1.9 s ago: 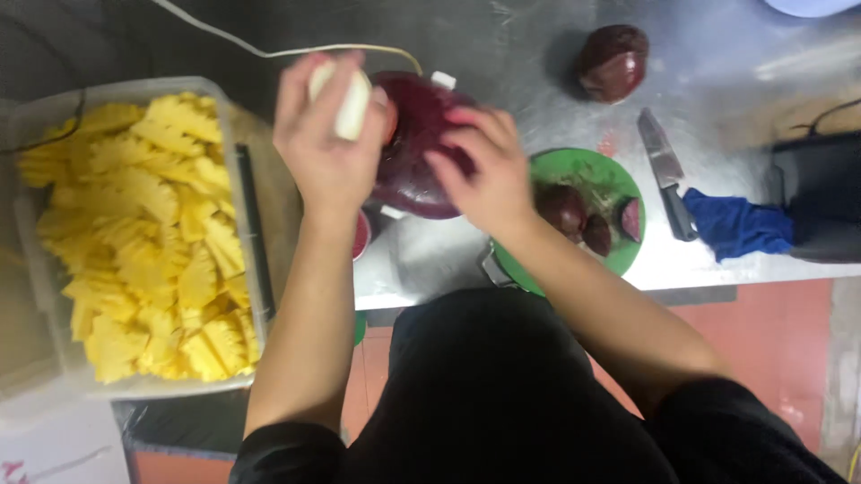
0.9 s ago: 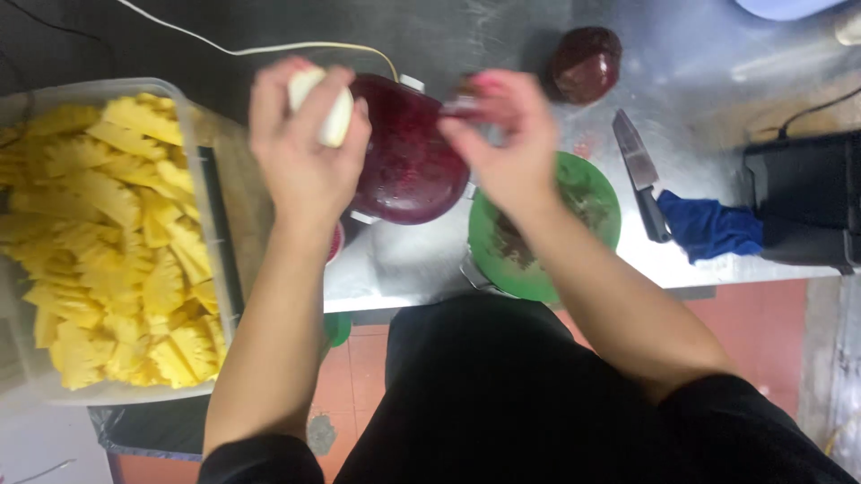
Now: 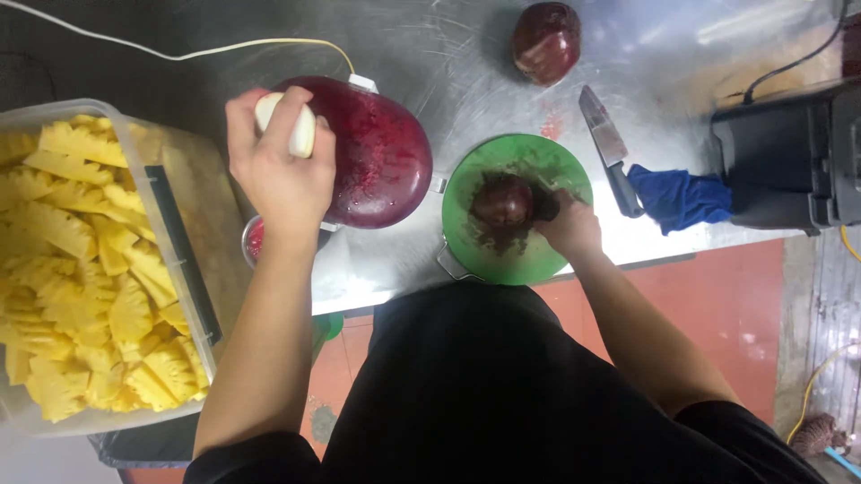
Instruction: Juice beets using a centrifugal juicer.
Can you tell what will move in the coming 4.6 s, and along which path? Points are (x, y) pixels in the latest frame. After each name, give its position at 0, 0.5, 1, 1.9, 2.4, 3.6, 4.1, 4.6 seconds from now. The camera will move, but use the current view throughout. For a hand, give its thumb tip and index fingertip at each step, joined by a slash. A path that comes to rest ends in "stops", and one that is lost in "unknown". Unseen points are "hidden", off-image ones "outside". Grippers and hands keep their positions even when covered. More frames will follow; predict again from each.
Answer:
white juicer pusher: (287, 124) (300, 128) (151, 122) (213, 124) (274, 118) (187, 130) (289, 132) (291, 123)
dark beet wedge: (545, 203) (578, 168) (277, 143) hidden hidden hidden hidden hidden
dark beet piece: hidden hidden hidden hidden (522, 198) (342, 115) hidden hidden
red beet piece: hidden hidden hidden hidden hidden hidden (531, 202) (545, 190)
left hand: (321, 125)/(306, 94) (330, 129)/(315, 101) (206, 111)/(159, 71) (250, 119)/(216, 86) (310, 115)/(291, 87) (235, 119)/(193, 85) (323, 128)/(307, 104) (326, 123)/(310, 95)
right hand: (533, 228)/(550, 196) (569, 173)/(594, 133) (302, 162)/(279, 102) (417, 83)/(420, 81) (520, 215)/(523, 172) (324, 138)/(320, 97) (525, 225)/(530, 173) (547, 214)/(544, 176)

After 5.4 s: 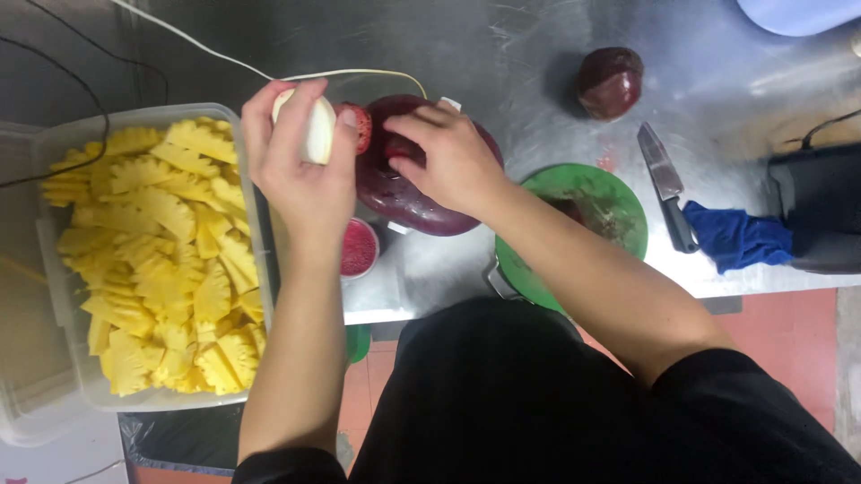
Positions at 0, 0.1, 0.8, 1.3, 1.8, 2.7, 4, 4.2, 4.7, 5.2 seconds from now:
white juicer pusher: (307, 126) (312, 117) (390, 115) (408, 120) (406, 121) (409, 117) (387, 116) (310, 130) (280, 147) (265, 148)
long beet slice: hidden hidden hidden (604, 222) (541, 135) hidden hidden hidden hidden hidden
red beet wedge: hidden hidden hidden hidden hidden (652, 219) (534, 164) (401, 146) (379, 151) hidden
left hand: (350, 114)/(322, 85) (354, 111)/(330, 84) (417, 124)/(413, 100) (433, 129)/(427, 103) (432, 128)/(425, 101) (435, 125)/(431, 98) (414, 117)/(407, 84) (346, 128)/(325, 94) (316, 142)/(292, 109) (305, 140)/(272, 106)
right hand: (396, 162)/(387, 117) (396, 167)/(395, 114) (566, 250)/(582, 193) (615, 239)/(621, 217) (556, 146)/(570, 117) (647, 217)/(647, 210) (523, 215)/(524, 143) (405, 192)/(400, 116) (388, 180)/(368, 103) (387, 160)/(355, 130)

